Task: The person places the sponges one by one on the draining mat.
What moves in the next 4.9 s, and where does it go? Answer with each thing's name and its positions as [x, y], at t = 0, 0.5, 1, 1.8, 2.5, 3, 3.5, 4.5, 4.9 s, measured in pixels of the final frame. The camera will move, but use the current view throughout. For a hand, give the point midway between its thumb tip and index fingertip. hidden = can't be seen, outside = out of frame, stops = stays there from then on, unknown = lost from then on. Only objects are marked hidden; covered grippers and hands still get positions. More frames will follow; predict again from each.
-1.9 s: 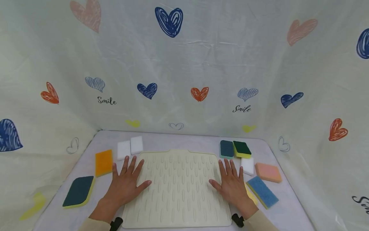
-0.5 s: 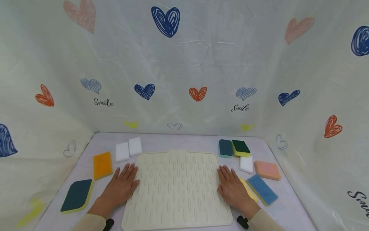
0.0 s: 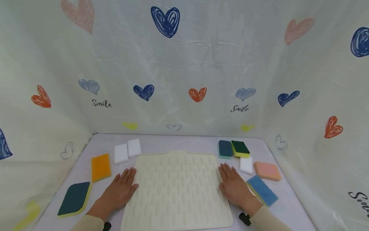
dark teal and mint sponge: [225, 149] [225, 149] [225, 149] [225, 148] [219, 145] [199, 150] [180, 157] [147, 167] [146, 168]
right hand: [219, 177] [229, 153] [226, 149] [223, 148] [218, 147] [199, 151] [178, 159] [144, 169] [142, 169]

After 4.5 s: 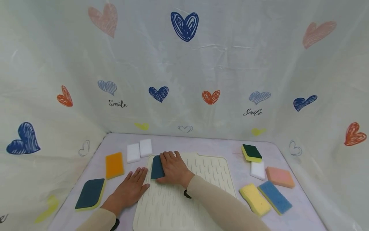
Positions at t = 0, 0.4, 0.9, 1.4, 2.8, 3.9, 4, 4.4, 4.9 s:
right hand: [156, 169] [154, 169] [157, 168] [156, 167] [177, 168] [253, 195] [256, 197] stops

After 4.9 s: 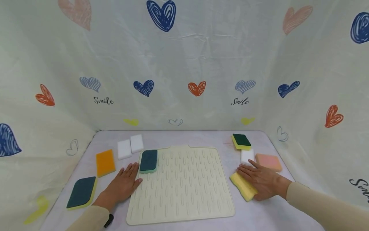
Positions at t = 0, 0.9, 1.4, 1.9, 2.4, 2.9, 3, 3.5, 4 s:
yellow sponge: [244, 185] [224, 162] [201, 159] [179, 157] [167, 159] stops
right hand: [245, 185] [223, 163] [200, 160] [178, 158] [166, 158] stops

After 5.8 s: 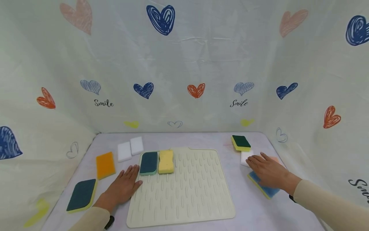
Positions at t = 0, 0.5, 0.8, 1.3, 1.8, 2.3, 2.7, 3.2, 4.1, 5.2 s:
blue-topped sponge: [264, 185] [264, 185] [264, 185] [263, 183] [250, 165] [227, 156] [208, 155] [189, 156] [181, 160] [181, 161]
right hand: [253, 172] [265, 181] [265, 184] [265, 184] [253, 166] [229, 157] [209, 156] [190, 157] [182, 161] [181, 162]

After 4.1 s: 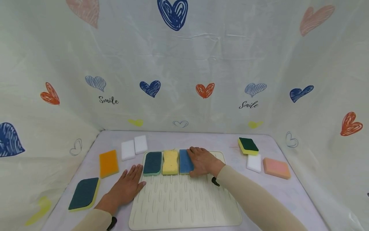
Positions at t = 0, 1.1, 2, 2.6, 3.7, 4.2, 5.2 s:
right hand: [187, 162] [186, 164] [186, 162] [207, 155] [257, 161] [258, 165] [246, 150]

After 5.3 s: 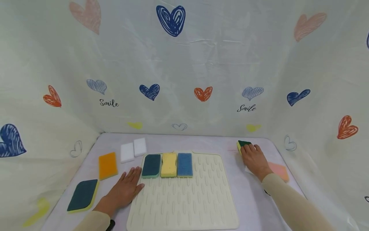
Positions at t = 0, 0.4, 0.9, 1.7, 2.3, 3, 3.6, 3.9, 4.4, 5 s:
dark green and yellow sponge: [246, 148] [234, 151] [230, 155] [230, 156] [233, 154] [221, 155] [204, 162] [201, 162] stops
right hand: [245, 152] [238, 159] [234, 158] [230, 155] [234, 154] [220, 157] [202, 164] [199, 164] stops

